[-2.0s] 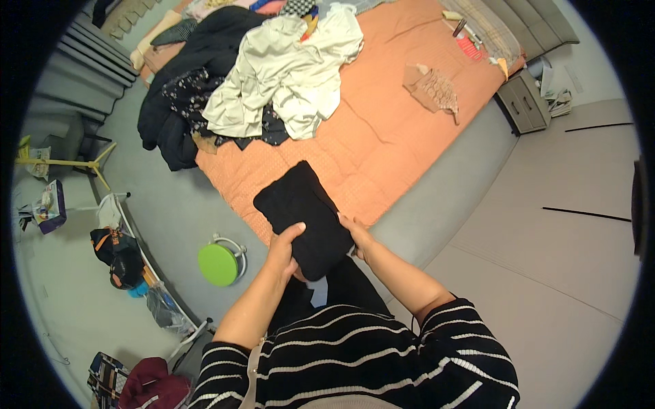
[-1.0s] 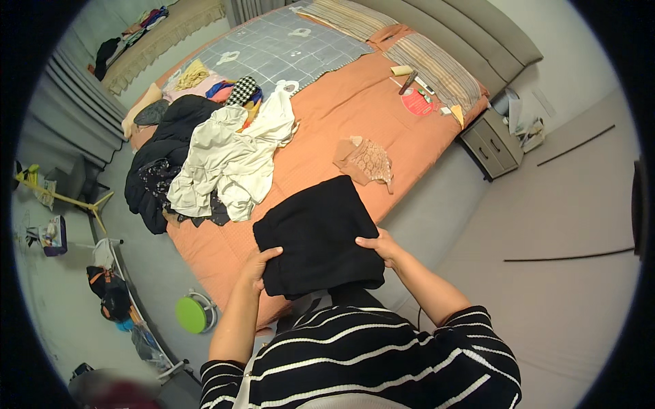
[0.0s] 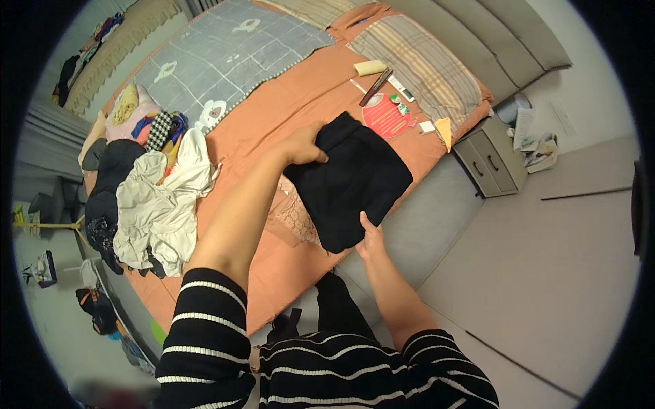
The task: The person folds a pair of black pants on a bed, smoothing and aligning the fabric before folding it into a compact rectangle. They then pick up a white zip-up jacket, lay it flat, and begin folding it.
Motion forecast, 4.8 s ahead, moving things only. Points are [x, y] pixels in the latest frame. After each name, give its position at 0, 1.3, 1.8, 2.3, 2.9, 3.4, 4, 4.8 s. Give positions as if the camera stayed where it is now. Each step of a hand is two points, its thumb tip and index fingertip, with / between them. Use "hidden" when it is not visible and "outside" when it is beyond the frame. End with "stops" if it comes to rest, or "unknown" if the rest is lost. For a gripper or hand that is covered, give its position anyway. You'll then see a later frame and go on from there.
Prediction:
folded black pants: [349, 181] [285, 270] [283, 250] stops
white zip-up hooded jacket: [174, 233] [174, 233] [174, 233] [174, 233] [172, 306] [179, 334] [162, 360] [120, 334]
left hand: [323, 160]/[325, 128] [268, 294]/[267, 281] [251, 299]/[249, 295] [229, 321]/[230, 318] [165, 306]/[176, 297] [141, 327]/[150, 316] [135, 368]/[140, 359] [126, 354]/[106, 327]
right hand: [362, 213]/[364, 204] [315, 263]/[315, 246] [290, 253]/[297, 231] [186, 215]/[194, 210] [197, 352]/[198, 345] [176, 302]/[171, 308] [152, 343]/[148, 326] unknown

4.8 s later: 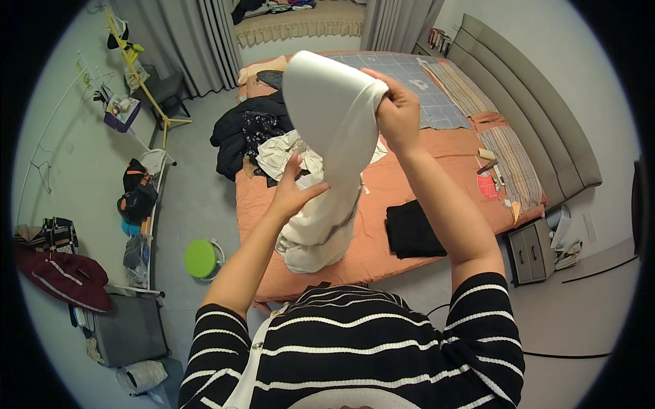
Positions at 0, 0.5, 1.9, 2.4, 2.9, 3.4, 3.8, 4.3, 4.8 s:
white zip-up hooded jacket: [327, 169] [318, 144] [330, 133] [336, 146] [319, 110] [391, 103] [387, 185] [333, 185] [330, 210]
left hand: [323, 184]/[301, 157] [309, 126]/[317, 118] [290, 79]/[290, 72] [310, 127]/[319, 129] [269, 94]/[284, 99] [277, 142]/[286, 134] [245, 217]/[255, 216] [260, 194]/[261, 194] [278, 225]/[277, 229]
right hand: [375, 91]/[364, 72] [380, 70]/[370, 68] outside [385, 6]/[374, 1] [393, 8]/outside outside [515, 139]/[510, 124] [382, 94]/[383, 91] [347, 257]/[360, 257]

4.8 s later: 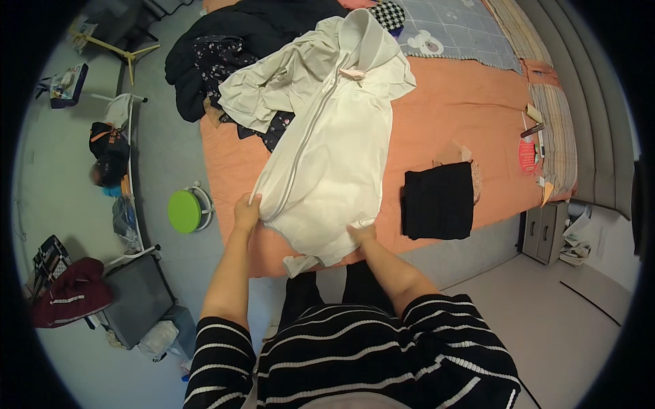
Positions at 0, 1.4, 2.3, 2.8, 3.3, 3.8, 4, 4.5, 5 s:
white zip-up hooded jacket: [330, 158] [296, 203] [298, 242] [302, 255] [307, 255] [277, 276] [286, 282] [264, 296] [270, 287]
left hand: [257, 198]/[258, 200] [278, 254]/[286, 245] [274, 259]/[275, 247] [292, 202]/[309, 202] [280, 237]/[300, 231] [306, 282]/[313, 271] [286, 274]/[286, 265] [247, 262]/[274, 259] [249, 255]/[254, 238]
right hand: [349, 223]/[365, 221] [313, 272]/[319, 274] [368, 246]/[343, 233] [362, 279]/[334, 263] [377, 240]/[390, 227] [351, 267]/[327, 263] [376, 267]/[348, 260] [288, 292]/[296, 283] [322, 281]/[306, 275]

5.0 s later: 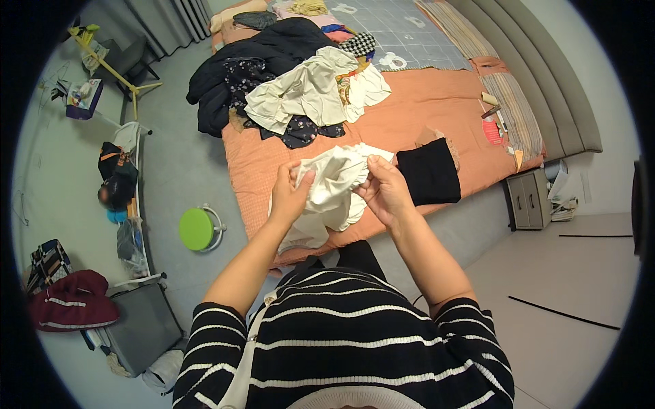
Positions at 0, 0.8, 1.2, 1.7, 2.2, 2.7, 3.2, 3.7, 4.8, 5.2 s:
white zip-up hooded jacket: [325, 191] [324, 197] [324, 193] [325, 198] [314, 199] [289, 200] [377, 150] [511, 165] [397, 179] [256, 143]
left hand: [306, 170]/[305, 165] [320, 177]/[326, 182] [326, 181]/[329, 186] [307, 210]/[311, 207] [245, 204]/[245, 213] [163, 245]/[173, 259] [308, 252]/[315, 239] [423, 183]/[434, 165] [221, 206]/[216, 197] [43, 207]/[45, 204]
right hand: [370, 156]/[359, 156] [348, 194]/[357, 174] [324, 201]/[322, 198] [353, 194]/[346, 199] [342, 232]/[339, 233] [366, 171]/[366, 175] [475, 86]/[473, 82] unknown

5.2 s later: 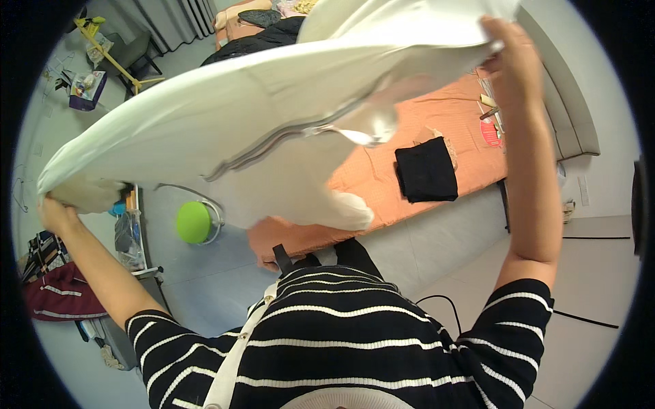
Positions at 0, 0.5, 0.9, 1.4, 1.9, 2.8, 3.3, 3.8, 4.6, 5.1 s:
white zip-up hooded jacket: [266, 123] [299, 143] [349, 122] [342, 110] [324, 138] [341, 165] [330, 154] [338, 161] [335, 153] [337, 144]
right hand: [495, 20]/[486, 19] [448, 130]/[445, 141] [468, 110]/[467, 119] [438, 112]/[438, 114] [327, 186]/[325, 188] [433, 208]/[427, 208] [345, 212]/[339, 202] [360, 207]/[361, 206] [334, 204]/[334, 209] [375, 175]/[368, 176]

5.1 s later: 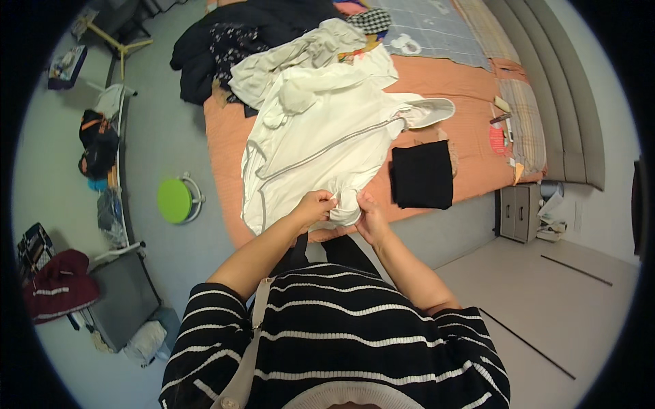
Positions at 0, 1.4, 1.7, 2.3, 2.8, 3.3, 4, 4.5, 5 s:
white zip-up hooded jacket: [319, 148] [334, 147] [331, 145] [336, 145] [333, 147] [342, 127] [335, 142] [329, 149] [325, 153]
left hand: [335, 200]/[336, 201] [354, 176]/[358, 173] [341, 172]/[340, 173] [357, 178]/[357, 182] [332, 201]/[339, 195] [182, 268]/[182, 260] [209, 272]/[217, 264] [249, 211]/[253, 213] [267, 227]/[264, 221]
right hand: [360, 192]/[351, 191] [361, 198]/[366, 186] [383, 180]/[376, 189] [366, 188]/[373, 177] [350, 215]/[344, 203] [361, 172]/[359, 154] [410, 170]/[404, 168] [415, 152]/[413, 141] [366, 196]/[361, 184]

